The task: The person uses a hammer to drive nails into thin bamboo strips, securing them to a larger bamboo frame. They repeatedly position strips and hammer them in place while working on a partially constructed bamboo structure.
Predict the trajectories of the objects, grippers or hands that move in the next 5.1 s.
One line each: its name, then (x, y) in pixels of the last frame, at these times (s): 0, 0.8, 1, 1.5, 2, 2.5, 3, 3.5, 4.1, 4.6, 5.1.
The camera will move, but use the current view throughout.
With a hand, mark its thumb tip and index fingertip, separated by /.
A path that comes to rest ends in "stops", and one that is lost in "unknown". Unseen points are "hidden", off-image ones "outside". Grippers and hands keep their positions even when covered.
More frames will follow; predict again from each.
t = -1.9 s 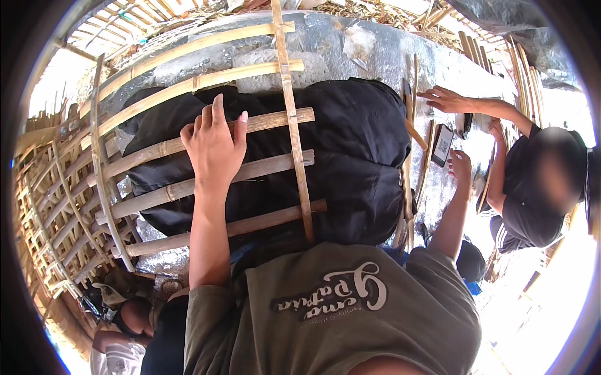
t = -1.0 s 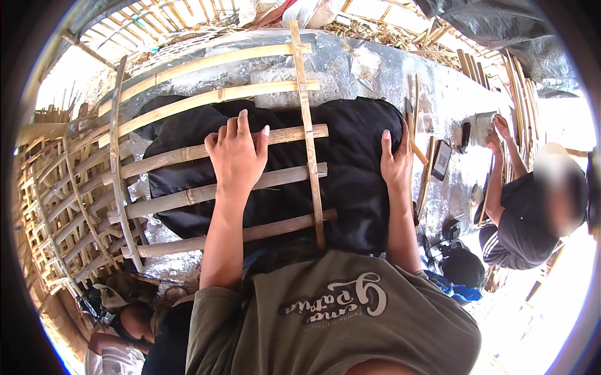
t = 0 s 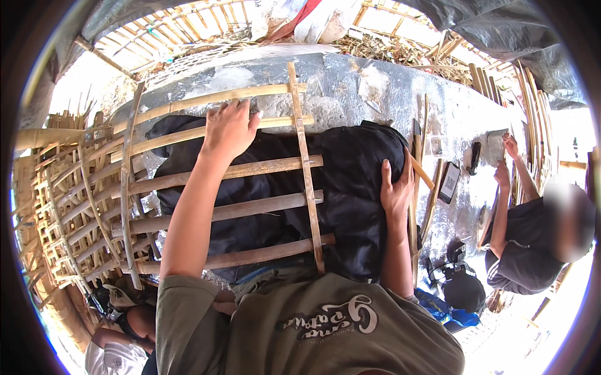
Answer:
left hand: (257, 115)/(244, 104) (268, 126)/(255, 123) (267, 126)/(255, 123) (267, 124)/(253, 124) (269, 121)/(255, 119) (267, 119)/(254, 115) unknown
right hand: (386, 161)/(408, 150) (387, 162)/(408, 150) (386, 162)/(408, 150) (384, 160)/(406, 149) (392, 159)/(408, 150) (410, 202)/(420, 199) (417, 202)/(419, 200) (431, 189)/(433, 185) (419, 191)/(424, 188) (415, 174)/(419, 164) (427, 188)/(433, 188)

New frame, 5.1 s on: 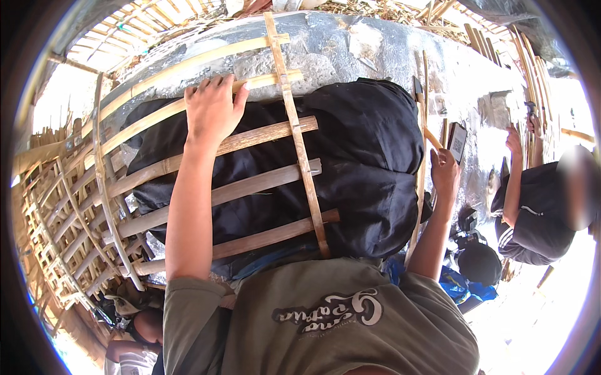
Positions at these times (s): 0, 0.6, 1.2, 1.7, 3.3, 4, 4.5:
wooden-handled hammer: (431, 138) (431, 138) (431, 138) (425, 143) (428, 106) (449, 122) (438, 64)
right hand: (435, 151)/(441, 151) (420, 155)/(442, 141) (422, 148)/(433, 148) (429, 152)/(437, 152) (423, 116)/(419, 120) (452, 123)/(440, 124) (443, 69)/(427, 53)

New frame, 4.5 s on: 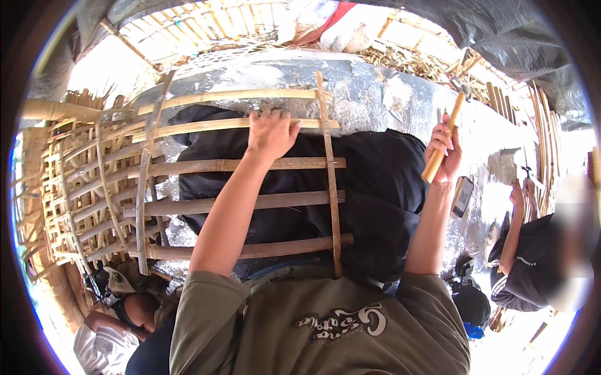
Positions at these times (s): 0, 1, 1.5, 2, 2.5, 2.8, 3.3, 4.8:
bamboo slat frame: (239, 165) (237, 168) (242, 168) (240, 168) (240, 167) (239, 165) (238, 165) (226, 173)
wooden-handled hammer: (448, 129) (412, 119) (412, 116) (411, 114) (409, 116) (408, 119) stops
left hand: (298, 123)/(283, 119) (296, 123)/(281, 121) (295, 123)/(281, 122) (295, 124)/(281, 121) (296, 122)/(281, 121) (296, 122)/(282, 119) (296, 124)/(282, 106) (306, 194)/(296, 178)
right hand: (457, 129)/(445, 115) (420, 115)/(413, 106) (421, 113)/(410, 105) (418, 112)/(407, 105) (417, 111)/(408, 106) (417, 109)/(408, 106) (416, 108)/(406, 103) (417, 104)/(405, 100)

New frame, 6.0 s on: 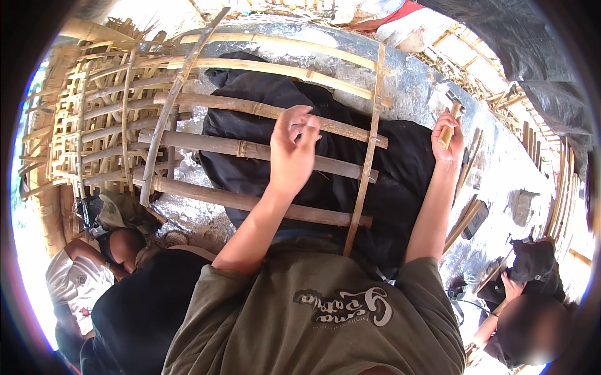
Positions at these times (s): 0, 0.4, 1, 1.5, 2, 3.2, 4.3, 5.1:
bamboo slat frame: (274, 112) (274, 112) (273, 111) (273, 110) (285, 96) (266, 6) (268, 57) (264, 71)
wooden-handled hammer: (451, 121) (451, 121) (449, 122) (450, 124) (456, 127) (453, 124) (474, 164) (465, 157)
left hand: (315, 120)/(312, 112) (287, 116)/(302, 127) (309, 109)/(315, 112) (305, 110)/(316, 109) (311, 96)/(324, 101) (256, 25)/(256, 41) (254, 64)/(235, 75) (258, 72)/(239, 84)
right hand: (457, 115)/(450, 110) (458, 117)/(449, 110) (457, 117)/(448, 110) (457, 118)/(448, 110) (465, 123)/(460, 116) (462, 121)/(458, 111) (493, 159)/(492, 152) (476, 147)/(468, 138)

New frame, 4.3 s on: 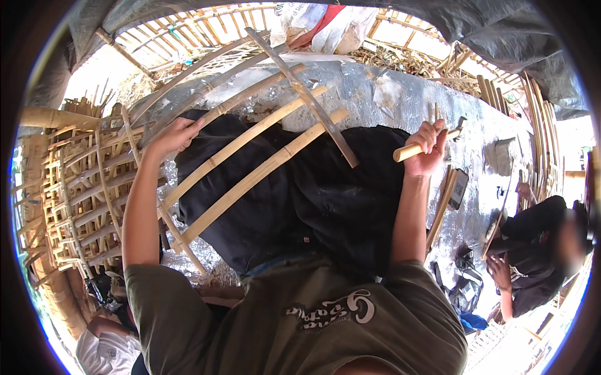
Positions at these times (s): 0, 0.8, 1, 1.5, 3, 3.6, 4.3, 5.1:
bamboo slat frame: (212, 114) (214, 126) (212, 128) (211, 129) (196, 90) (216, 102) (222, 108) (218, 107)
wooden-handled hammer: (430, 142) (419, 140) stops
left hand: (204, 121)/(191, 136) (210, 127)/(198, 141) (217, 128)/(202, 131) (282, 102)/(262, 106) (278, 85)/(263, 93) (288, 100)/(274, 109) (296, 103)/(273, 98) (307, 124)/(276, 96)
right hand: (448, 130)/(444, 125) (427, 126)/(415, 121) stops

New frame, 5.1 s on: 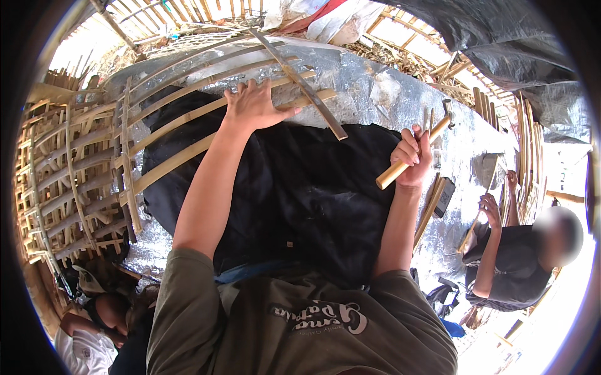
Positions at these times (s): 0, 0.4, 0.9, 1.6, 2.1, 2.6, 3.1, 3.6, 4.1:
wooden-handled hammer: (417, 150) (415, 149) (414, 149) (413, 150) (476, 190) (527, 234) (523, 238) (538, 238) (543, 230)
right hand: (428, 132)/(417, 127) (427, 131)/(415, 126) (425, 130)/(412, 124) (425, 130)/(412, 126) (518, 193)/(520, 166) unknown

